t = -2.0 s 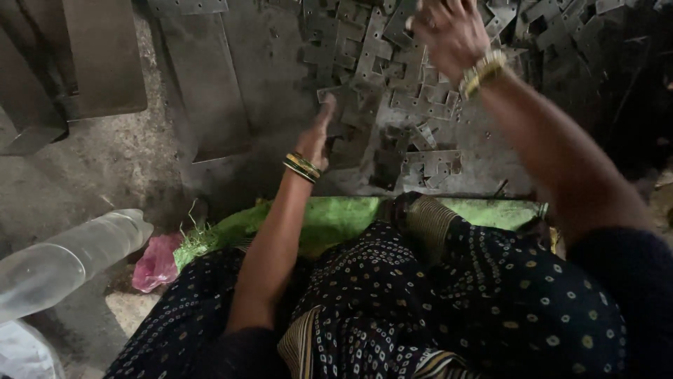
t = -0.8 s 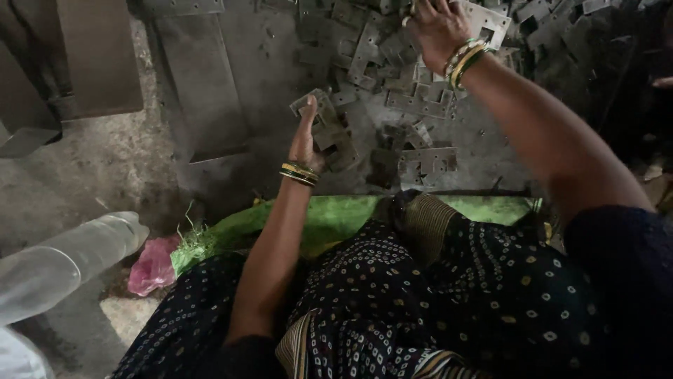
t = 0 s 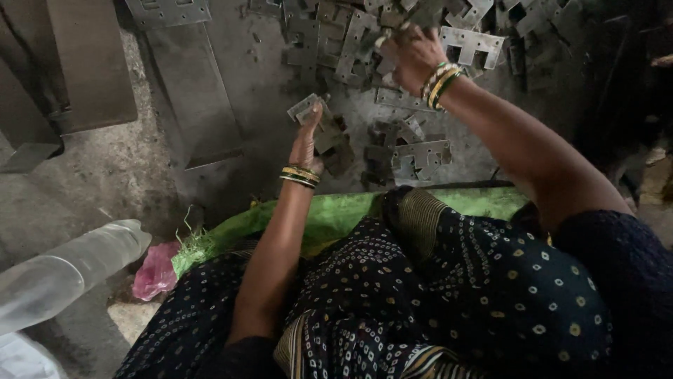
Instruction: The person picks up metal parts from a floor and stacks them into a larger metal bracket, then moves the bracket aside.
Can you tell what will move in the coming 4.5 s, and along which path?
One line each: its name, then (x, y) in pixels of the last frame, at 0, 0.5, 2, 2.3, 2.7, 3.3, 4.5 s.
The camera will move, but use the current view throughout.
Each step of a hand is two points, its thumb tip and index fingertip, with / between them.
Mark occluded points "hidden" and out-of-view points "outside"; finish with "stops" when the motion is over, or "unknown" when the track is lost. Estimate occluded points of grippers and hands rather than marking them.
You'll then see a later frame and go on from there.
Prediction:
stack of E-shaped metal plates: (326, 135) (333, 136) (328, 135) (322, 129) (331, 126) (332, 128) (289, 131)
shiny E-shaped metal plate: (471, 47) (471, 47) (471, 47) (471, 47) (450, 41) (316, 126) hidden
left hand: (315, 108)/(323, 104) (318, 107)/(332, 105) (309, 111)/(322, 105) (299, 109)/(316, 105) (291, 99)/(304, 95) (301, 105)/(307, 96) (279, 124)/(286, 114)
right hand: (394, 72)/(384, 37) (436, 32)/(419, 20) (387, 54)/(416, 6) (401, 43)/(407, 15) (459, 70)/(456, 31) (415, 87)/(420, 63) (385, 48)/(362, 26)

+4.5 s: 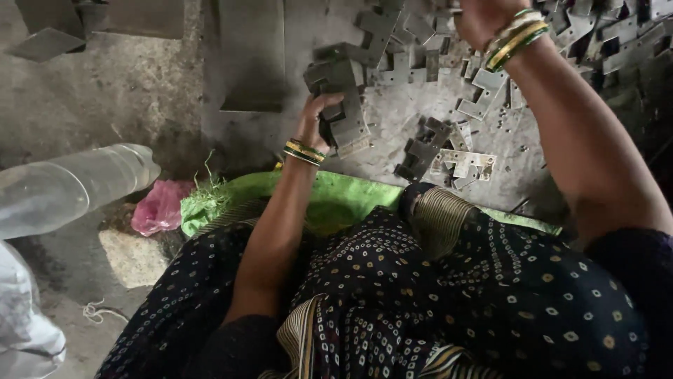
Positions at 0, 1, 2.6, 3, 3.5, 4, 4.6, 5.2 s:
stack of E-shaped metal plates: (339, 103) (324, 100) (375, 94) (360, 85) (339, 88) (339, 78) (343, 90) (332, 87)
left hand: (332, 94)/(338, 85) (307, 84)/(326, 78) (354, 65)/(383, 68) (344, 83)/(348, 76) (333, 90)/(334, 78) (334, 70)/(335, 60) (310, 58)/(331, 55) (315, 66)/(316, 60)
right hand: (461, 43)/(444, 14) (428, 67)/(427, 58) (509, 74)/(516, 57) unknown

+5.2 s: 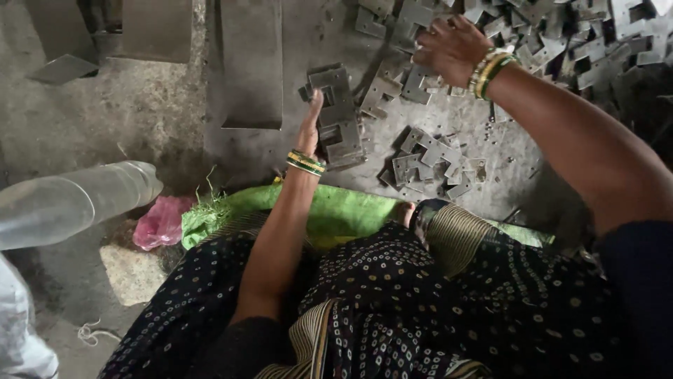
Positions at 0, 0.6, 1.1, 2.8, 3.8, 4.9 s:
stack of E-shaped metal plates: (334, 116) (330, 120) (330, 114) (334, 120) (330, 110) (320, 111)
left hand: (318, 97)/(319, 89) (320, 107)/(339, 103) (306, 99)/(306, 94) (322, 114)/(329, 108) (320, 108)/(322, 100) (306, 99)/(326, 95)
right hand: (438, 73)/(416, 60) (441, 61)/(418, 55) (399, 68)/(367, 63) unknown

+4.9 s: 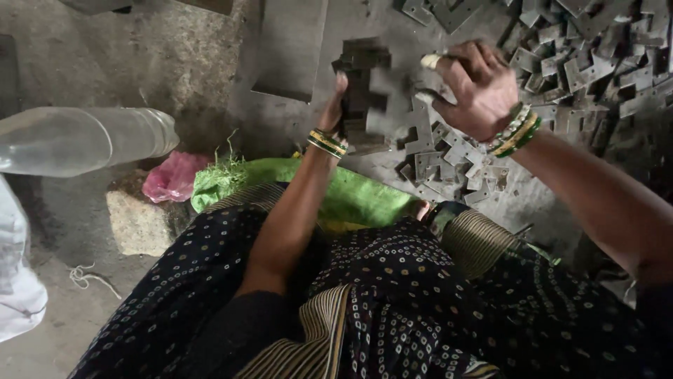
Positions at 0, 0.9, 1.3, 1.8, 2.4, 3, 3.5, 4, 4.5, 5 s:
stack of E-shaped metal plates: (361, 93) (395, 91) (410, 84) (430, 76) (427, 102) (437, 100) outside outside stops
left hand: (351, 78)/(368, 78) (399, 91)/(398, 78) (436, 56)/(427, 47) (388, 34)/(407, 18) (405, 82)/(402, 63) (416, 103)/(431, 83) outside outside (407, 19)/outside outside
right hand: (431, 89)/(444, 62) (424, 98)/(432, 50) (443, 101)/(464, 50) (432, 100)/(450, 54) (438, 129)/(475, 85) (491, 148)/(532, 111) (516, 140)/(541, 108) outside (446, 52)/(444, 23) (464, 88)/(465, 71)

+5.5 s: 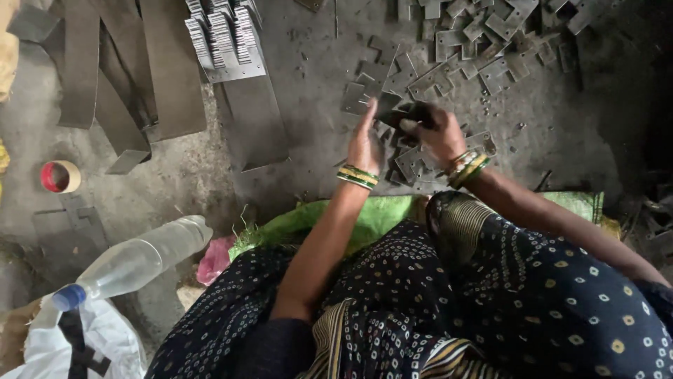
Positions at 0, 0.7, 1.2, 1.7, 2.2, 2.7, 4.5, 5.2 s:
second stack of E-shaped metal plates: (387, 114) (362, 140) (337, 132) (347, 118) (362, 115) (370, 113) (439, 77) (444, 87)
grey E-shaped metal plate: (376, 69) (376, 69) (376, 69) (398, 78) (371, 113) hidden hidden hidden
left hand: (366, 105)/(376, 96) (369, 144)/(361, 133) (333, 129)/(320, 120) (339, 122)/(330, 105) (337, 102)/(341, 93) (327, 103)/(341, 101) (432, 87)/(426, 74) (434, 95)/(421, 83)
right hand: (406, 124)/(407, 105) (413, 81)/(389, 65) (395, 69)/(395, 50) (395, 96)/(387, 78) (453, 81)/(431, 69) (449, 77)/(440, 70) (591, 56)/(610, 33) (539, 81)/(538, 63)

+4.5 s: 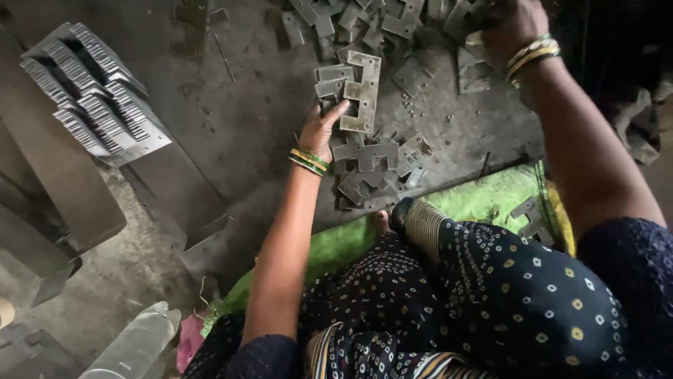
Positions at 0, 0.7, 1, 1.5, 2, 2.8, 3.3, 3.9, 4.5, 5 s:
second stack of E-shaped metal plates: (345, 97) (355, 102) (348, 111) (330, 122) (338, 132) (350, 134) (332, 126) (323, 132) (337, 140) (342, 139)
left hand: (345, 105)/(340, 90) (350, 112)/(339, 99) (344, 119)/(335, 99) (308, 113)/(322, 105) (317, 108)/(340, 106) (348, 121)/(343, 109) (317, 110)/(319, 103) (293, 115)/(316, 109) (319, 121)/(330, 114) (309, 118)/(320, 111)
right hand: (491, 30)/(502, 4) (441, 75)/(437, 56) (404, 89)/(391, 76) (381, 114)/(373, 91) (459, 63)/(484, 40) unknown

